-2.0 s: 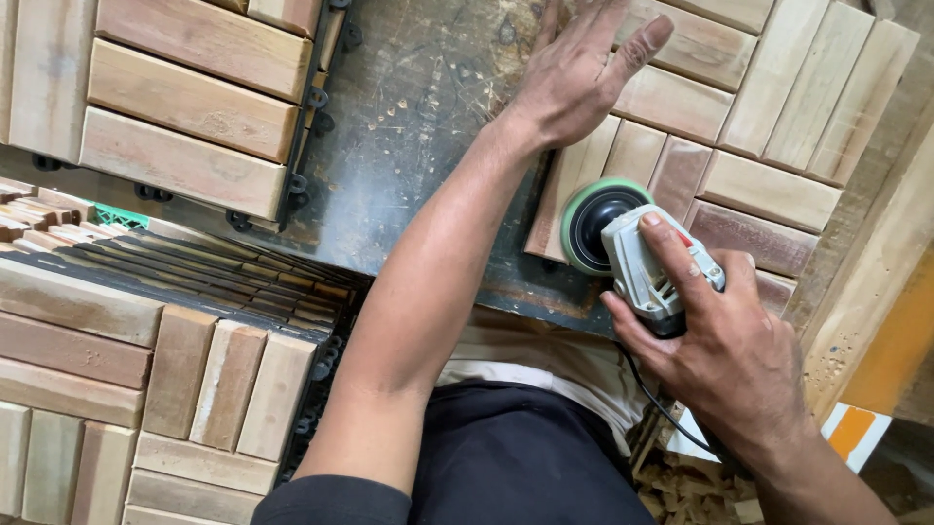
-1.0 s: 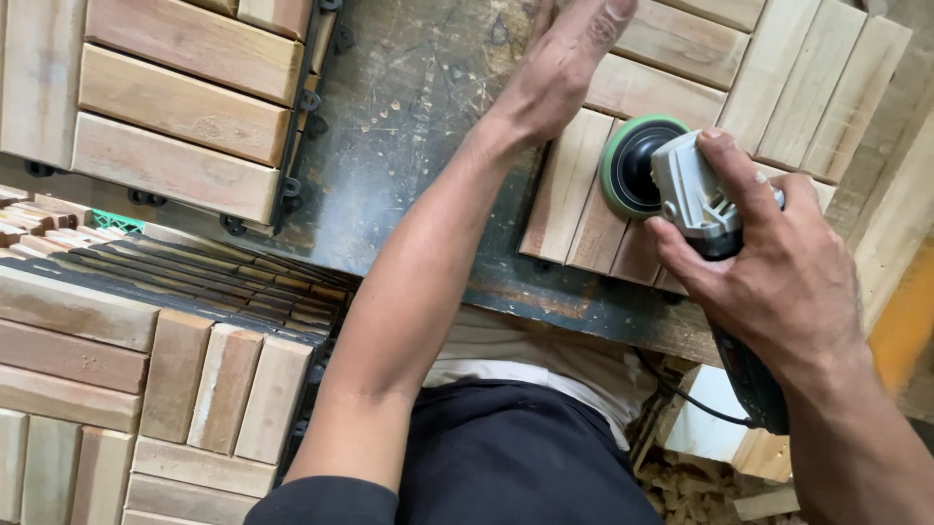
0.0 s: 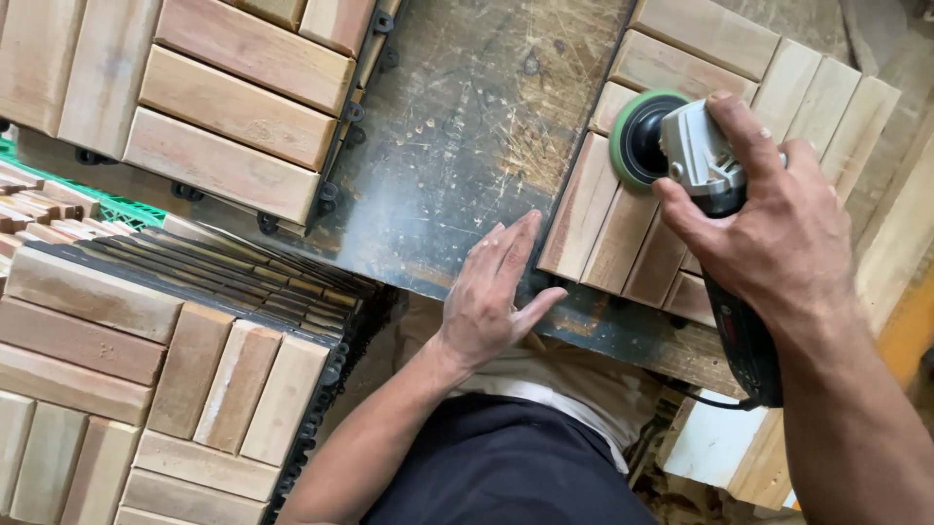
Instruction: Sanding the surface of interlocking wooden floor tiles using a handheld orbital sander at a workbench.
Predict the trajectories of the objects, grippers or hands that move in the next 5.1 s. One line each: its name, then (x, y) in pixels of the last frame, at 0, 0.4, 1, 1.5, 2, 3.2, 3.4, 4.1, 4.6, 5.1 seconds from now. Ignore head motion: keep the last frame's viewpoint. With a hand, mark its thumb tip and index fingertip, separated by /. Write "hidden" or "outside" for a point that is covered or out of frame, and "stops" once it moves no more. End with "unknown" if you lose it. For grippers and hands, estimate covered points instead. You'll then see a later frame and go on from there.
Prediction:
Bosch sander with green pad: (722, 226) (708, 240) (676, 281) (655, 304) (646, 316) (737, 177) (746, 164) (808, 109) (887, 141) (924, 174)
left hand: (567, 291)/(533, 221) (565, 280)/(521, 210) (495, 229)/(474, 181) (501, 230)/(492, 186) (507, 233)/(500, 187) (603, 302)/(578, 181) (602, 304)/(578, 182) (608, 306)/(600, 177) (607, 307)/(615, 188) (609, 306)/(629, 203)
right hand: (661, 192)/(716, 98) (646, 218)/(700, 120) (616, 272)/(658, 171) (594, 306)/(630, 208) (592, 317)/(621, 226) (673, 132)/(736, 36) (683, 100)/(750, 5) (767, 14)/outside (872, 50)/outside outside

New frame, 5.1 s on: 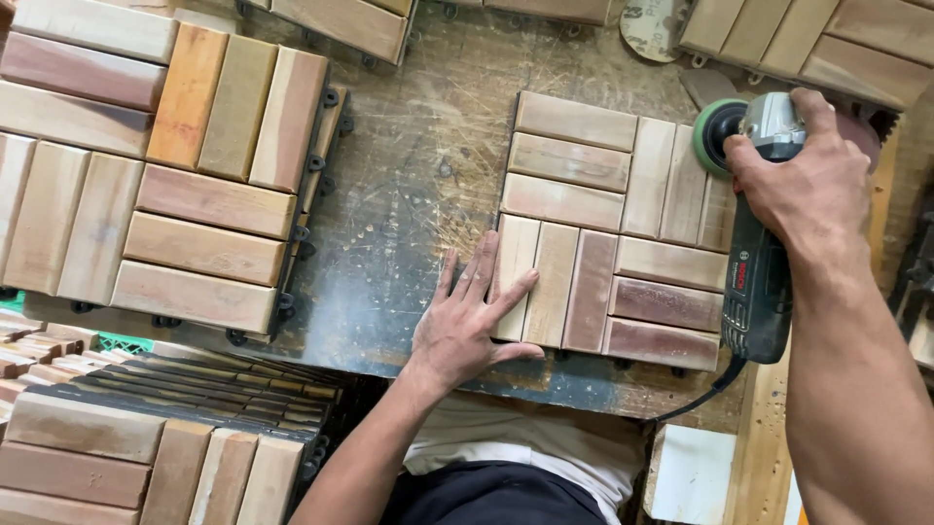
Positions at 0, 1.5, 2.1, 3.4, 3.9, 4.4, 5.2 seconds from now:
Bosch sander with green pad: (762, 211) (623, 187) (574, 196) (689, 241) (734, 244) (779, 235) (792, 258)
right hand: (739, 138)/(795, 98) (576, 131)/(622, 62) (517, 143)/(557, 71) (648, 185)/(697, 122) (697, 177)/(760, 120) (752, 172)/(812, 117) (769, 195)/(822, 142)

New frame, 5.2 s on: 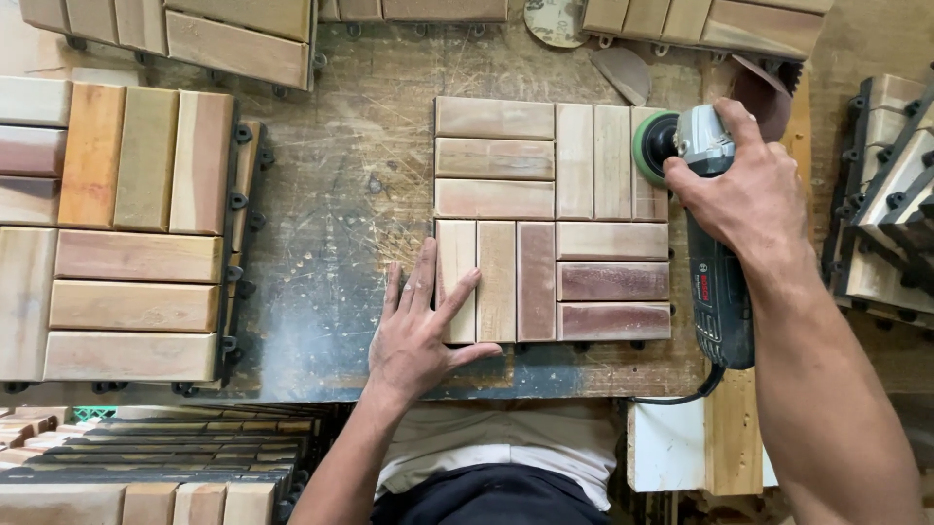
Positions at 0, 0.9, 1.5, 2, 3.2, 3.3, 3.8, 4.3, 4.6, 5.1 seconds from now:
Bosch sander with green pad: (711, 219) (706, 266) (701, 267) (703, 235) (694, 177) (688, 174) (632, 168) (582, 170) (557, 172) (519, 174)
right hand: (676, 161)/(719, 103) (664, 212)/(708, 151) (658, 214)/(705, 149) (662, 182)/(707, 120) (654, 118)/(700, 58) (647, 116)/(693, 54) (582, 114)/(621, 46) (528, 117)/(561, 49) (500, 119)/(532, 50) (458, 126)/(484, 55)

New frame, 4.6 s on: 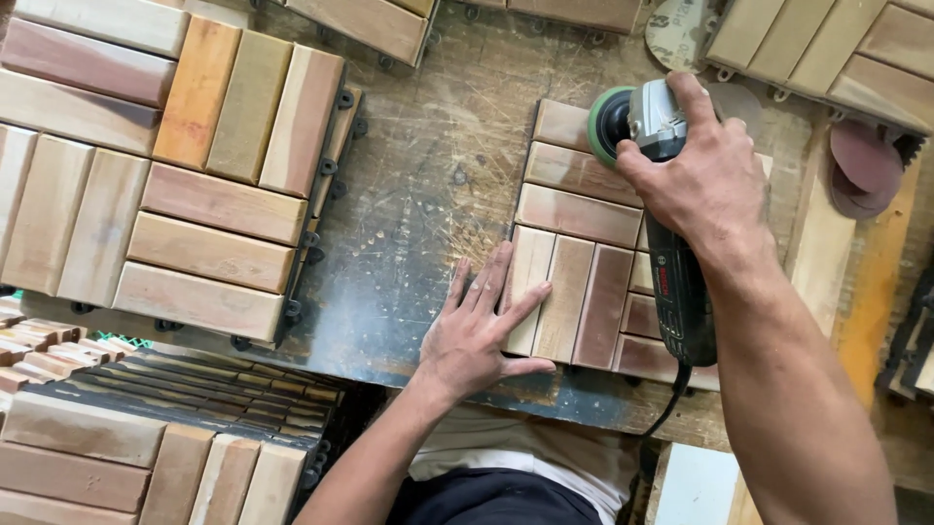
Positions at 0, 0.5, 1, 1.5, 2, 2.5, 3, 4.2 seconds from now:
Bosch sander with green pad: (668, 207) (630, 202) (612, 206) (602, 221) (642, 237) (702, 255) (747, 276) (815, 326)
left hand: (558, 374)/(550, 282) (556, 372)/(548, 280) (556, 371)/(548, 280) (556, 371)/(546, 283) (555, 373)/(549, 282) (557, 375)/(550, 284) (556, 374)/(550, 283) (519, 348)/(516, 256)
right hand: (625, 141)/(673, 76) (580, 139)/(624, 71) (555, 147)/(598, 77) (543, 164)/(586, 89) (588, 178)/(634, 109) (661, 195)/(710, 130) (715, 207)/(765, 151) (800, 262)/(870, 210)

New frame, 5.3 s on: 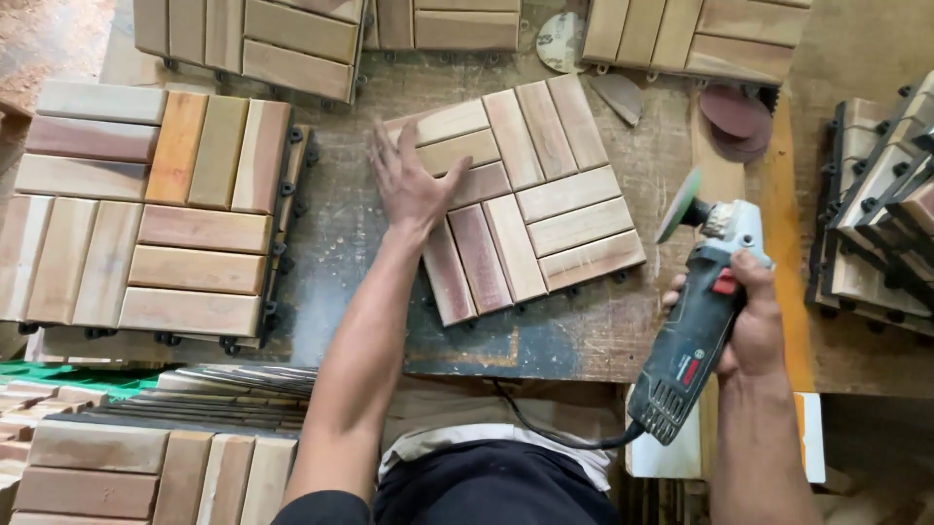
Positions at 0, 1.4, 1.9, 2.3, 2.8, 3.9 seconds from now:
Bosch sander with green pad: (703, 306) (603, 337) (658, 342) (675, 347) (609, 334) (678, 350)
wooden slat floor tile: (514, 194) (538, 208) stops
left hand: (470, 159)/(411, 120) (493, 147)/(457, 111) stops
right hand: (736, 257)/(710, 251) (555, 316)/(619, 279) (620, 312)/(683, 289) (639, 309)/(709, 300) (567, 313)/(634, 285) (642, 311)/(712, 304)

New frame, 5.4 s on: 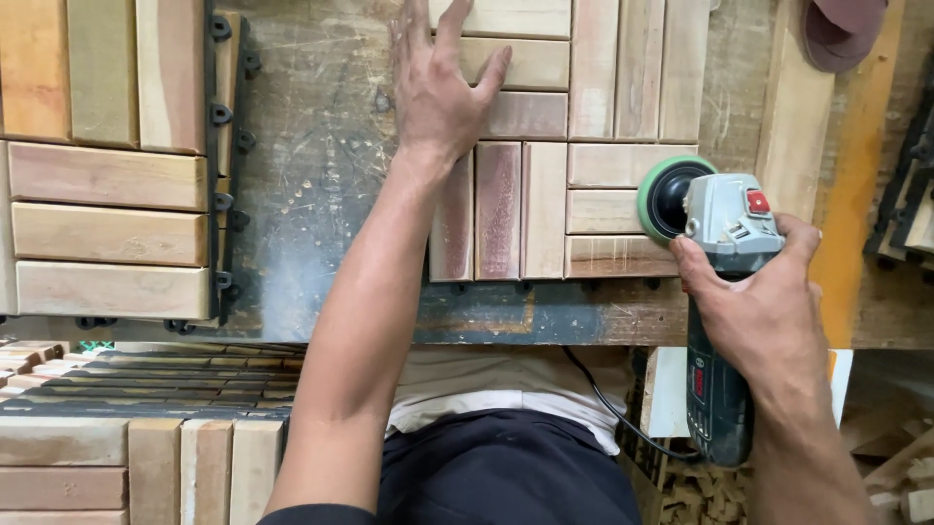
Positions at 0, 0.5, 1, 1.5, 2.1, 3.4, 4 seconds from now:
Bosch sander with green pad: (722, 292) (663, 281) (659, 297) (725, 295) (717, 244) (710, 242) (748, 280)
right hand: (684, 244)/(770, 226) (616, 245)/(700, 208) (609, 262)/(694, 224) (685, 247)/(775, 230) (677, 190)/(765, 171) (666, 188)/(753, 164) (712, 216)/(798, 203)

